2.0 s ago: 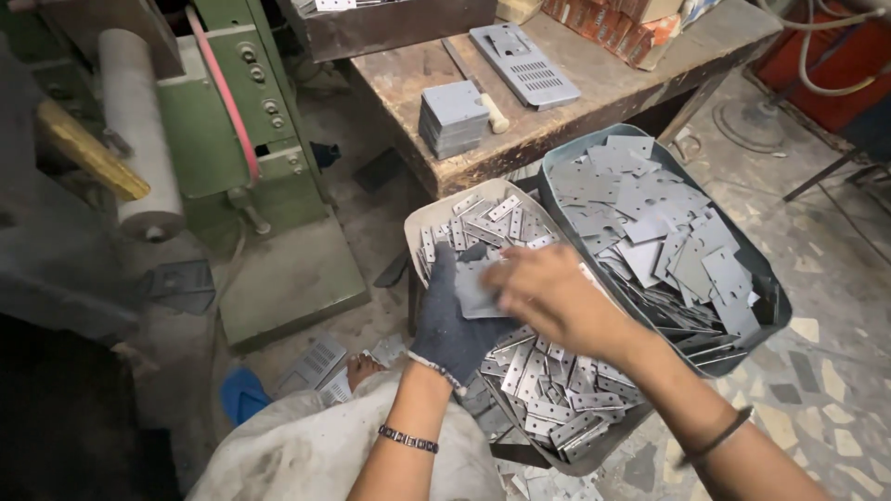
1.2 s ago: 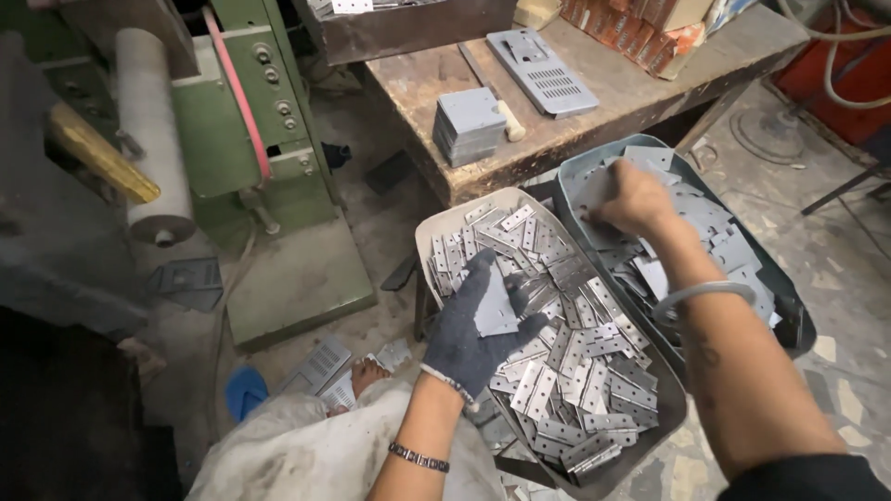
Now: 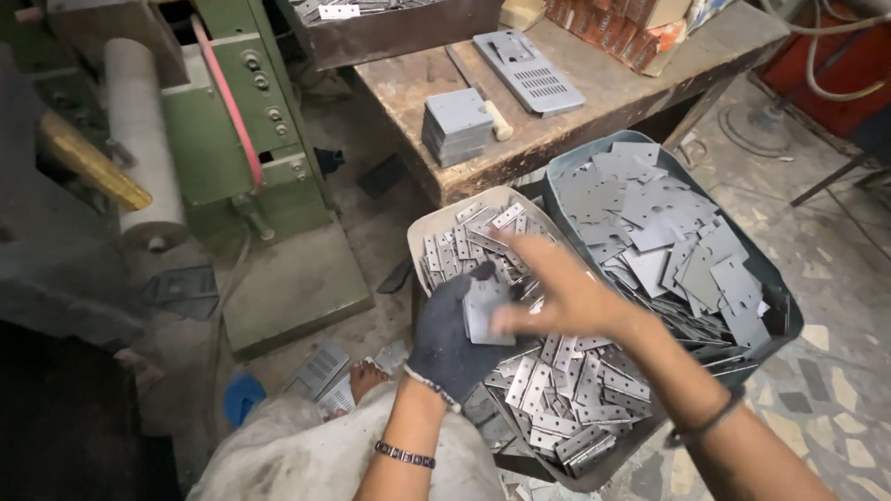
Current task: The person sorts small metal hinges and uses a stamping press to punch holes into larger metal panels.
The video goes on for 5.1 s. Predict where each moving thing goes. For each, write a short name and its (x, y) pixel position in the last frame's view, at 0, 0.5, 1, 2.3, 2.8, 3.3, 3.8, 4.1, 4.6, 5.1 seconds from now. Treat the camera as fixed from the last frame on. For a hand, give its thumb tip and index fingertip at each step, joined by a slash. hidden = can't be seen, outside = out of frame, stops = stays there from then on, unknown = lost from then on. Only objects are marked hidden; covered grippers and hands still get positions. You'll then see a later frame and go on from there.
small stack of grey metal plates: (487, 312) (487, 297) (482, 296) (474, 295) (479, 312) (486, 311) (488, 307) (487, 300) stops
grey metal plate: hidden hidden hidden (521, 244) (481, 308) hidden hidden hidden hidden hidden
left hand: (461, 273)/(491, 263) (445, 260)/(480, 260) (454, 264)/(474, 257) (441, 264)/(462, 249) (468, 284)/(472, 255) (483, 291)/(500, 277) (456, 259)/(483, 256) (440, 249)/(504, 246) (459, 260)/(477, 260) (461, 263)/(479, 261)
right hand: (500, 311)/(499, 229) (583, 193)/(593, 181) (546, 207)/(549, 200) (539, 249)/(536, 233) (497, 319)/(531, 313) (487, 360)/(465, 247) (631, 215)/(668, 193) (533, 289)/(505, 276) (593, 263)/(590, 207) (604, 244)/(590, 220)

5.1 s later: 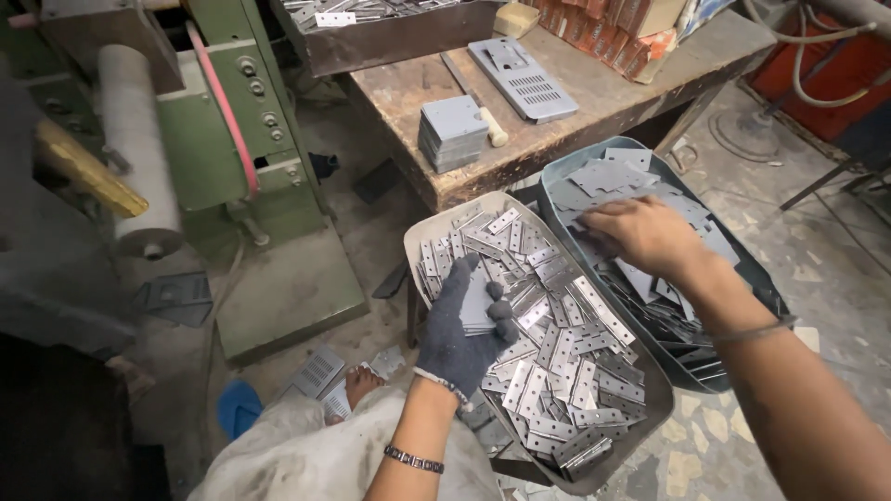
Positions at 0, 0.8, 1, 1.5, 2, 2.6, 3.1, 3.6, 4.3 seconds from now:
grey metal plate: hidden hidden hidden hidden hidden (591, 259) (475, 303) hidden hidden
left hand: (457, 264)/(475, 263) (462, 267)/(475, 265) (464, 267)/(477, 266) (465, 268)/(478, 264) (462, 267)/(476, 266) (458, 268)/(476, 263) (474, 292)/(471, 257) (470, 282)/(468, 261) (471, 282)/(471, 268)
right hand: (600, 245)/(586, 221) (630, 273)/(633, 216) (655, 249)/(642, 230) (660, 295)/(649, 243) (662, 320)/(622, 253) (619, 250)/(619, 250) (613, 264)/(611, 227) (642, 292)/(645, 236) (641, 264)/(652, 239)

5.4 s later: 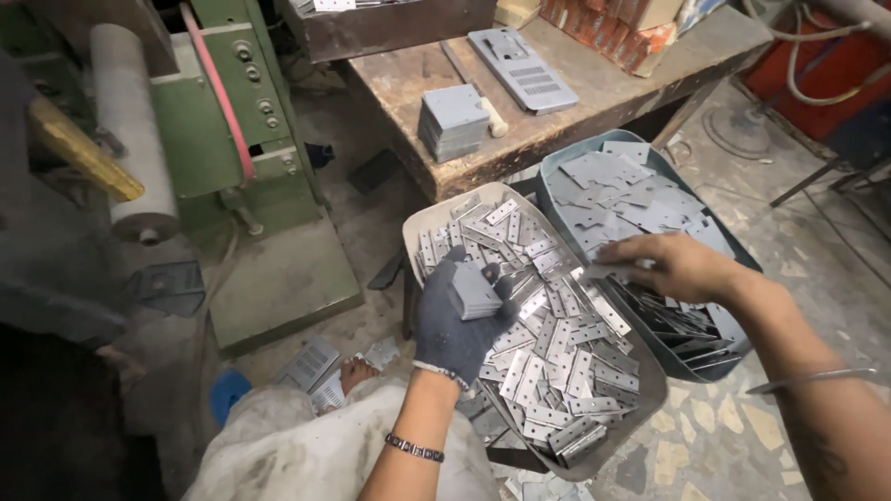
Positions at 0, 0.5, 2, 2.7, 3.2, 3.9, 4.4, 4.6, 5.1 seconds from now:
small stack of grey metal plates: (473, 291) (476, 297) (472, 292) (487, 305) (476, 299) (479, 293) (473, 301) (472, 292) (474, 288)
grey metal plate: hidden hidden hidden hidden hidden (604, 179) (479, 298) (472, 290) hidden
left hand: (447, 262)/(463, 253) (453, 265)/(463, 252) (448, 262)/(462, 251) (456, 258)/(495, 253) (467, 267)/(473, 248) (461, 261)/(473, 249) (433, 252)/(488, 244) (430, 253)/(463, 244) (442, 253)/(461, 256)
right hand: (624, 285)/(596, 254) (645, 256)/(647, 245) (590, 230)/(577, 211) (514, 242)/(497, 230) (574, 170)/(592, 154) (632, 168)/(617, 171) (508, 301)/(482, 293) (486, 267)/(476, 225) (576, 221)/(563, 172)

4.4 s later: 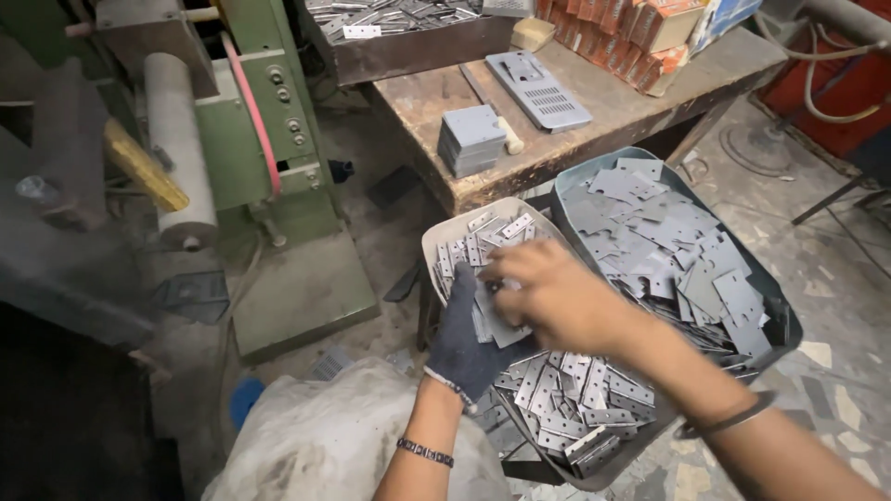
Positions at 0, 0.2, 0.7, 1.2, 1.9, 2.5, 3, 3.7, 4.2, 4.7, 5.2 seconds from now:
grey metal plate: hidden hidden hidden hidden hidden (597, 215) (499, 291) (496, 311) (491, 297) hidden hidden
grey metal plate: hidden hidden hidden hidden hidden hidden hidden hidden hidden (584, 206) (496, 270)
left hand: (458, 266)/(510, 261) (455, 267)/(485, 259) (466, 268)/(483, 271) (467, 272)/(485, 271) (467, 270)/(484, 268) (464, 272)/(485, 270) (484, 285)/(506, 278) (453, 265)/(509, 267) (483, 282)/(481, 263) (474, 276)/(480, 267) (462, 278)/(501, 269)
right hand: (529, 315)/(505, 307) (508, 282)/(499, 242) (595, 240)/(582, 192) (679, 244)/(661, 241) (571, 220)/(608, 191) (635, 206)/(617, 204) (534, 278)/(526, 279) (544, 303)/(474, 277) (601, 241)/(577, 202) (615, 191)/(609, 181) (512, 242)/(511, 242)

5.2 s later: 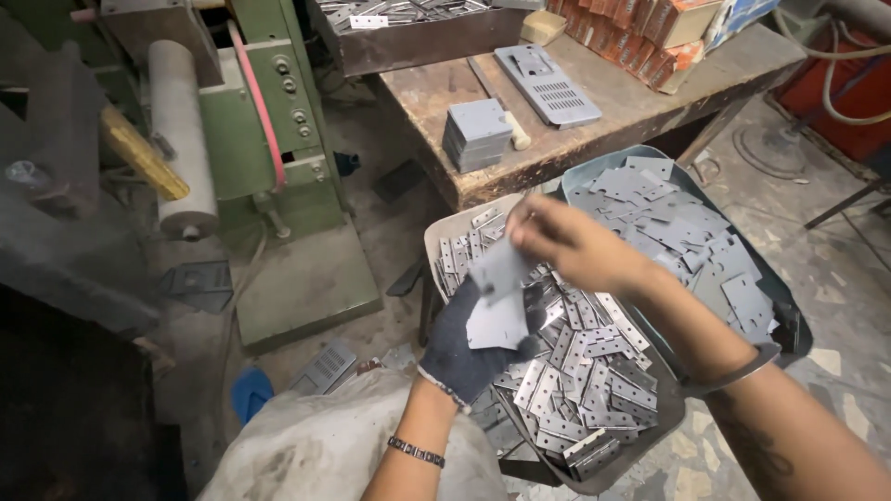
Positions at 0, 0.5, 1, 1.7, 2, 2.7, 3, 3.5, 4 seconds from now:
small stack of grey metal plates: (496, 317) (495, 304) (498, 316) (509, 315) (507, 314) (500, 312) (525, 300) (532, 295) (509, 230)
grey metal plate: (501, 267) (493, 300) hidden hidden hidden hidden hidden hidden hidden
left hand: (467, 275)/(506, 267) (442, 271)/(494, 256) (450, 276)/(512, 273) (488, 281)/(523, 274) (471, 275)/(525, 272) (448, 275)/(505, 267) (503, 289)/(524, 284) (519, 295)/(529, 280) (505, 225)/(513, 228)
right hand: (518, 239)/(517, 240) (531, 290)/(539, 279) (508, 366)/(481, 262) (504, 365)/(495, 256) (505, 368)/(488, 261) (496, 348)/(503, 296) (531, 308)/(544, 294) (549, 330)/(576, 252) (497, 270)/(500, 202)

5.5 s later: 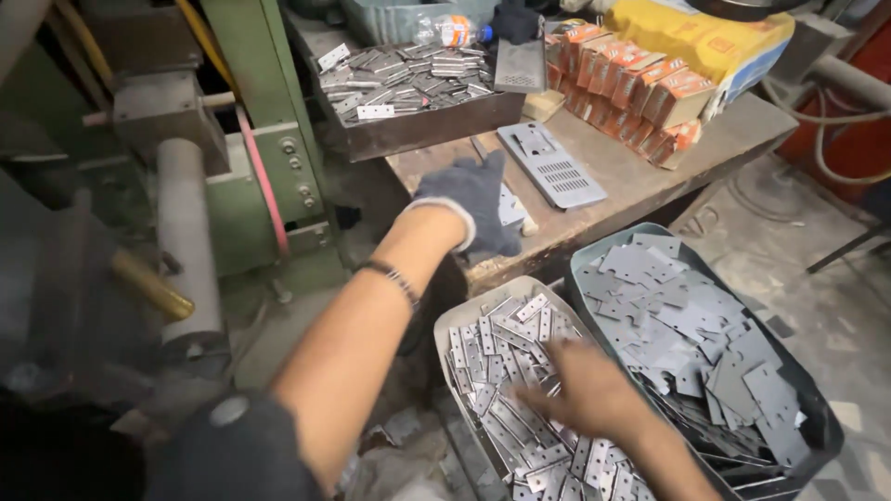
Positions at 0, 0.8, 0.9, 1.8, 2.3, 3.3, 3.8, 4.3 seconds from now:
small stack of grey metal plates: (507, 206) (507, 209) (509, 209) (503, 217) (510, 212) (490, 211) stops
left hand: (522, 240)/(495, 152) (482, 254)/(510, 187) (480, 256)/(513, 191) (511, 263)/(520, 180) (496, 251)/(503, 188) (474, 225)/(478, 231) (455, 220)/(486, 224) (436, 174)/(485, 184)
right hand: (517, 394)/(550, 351) (512, 464)/(541, 382) (512, 464)/(541, 380) (516, 464)/(546, 383) (514, 461)/(543, 382) (510, 254)/(517, 238) (512, 253)/(515, 237) (542, 174)/(502, 198)

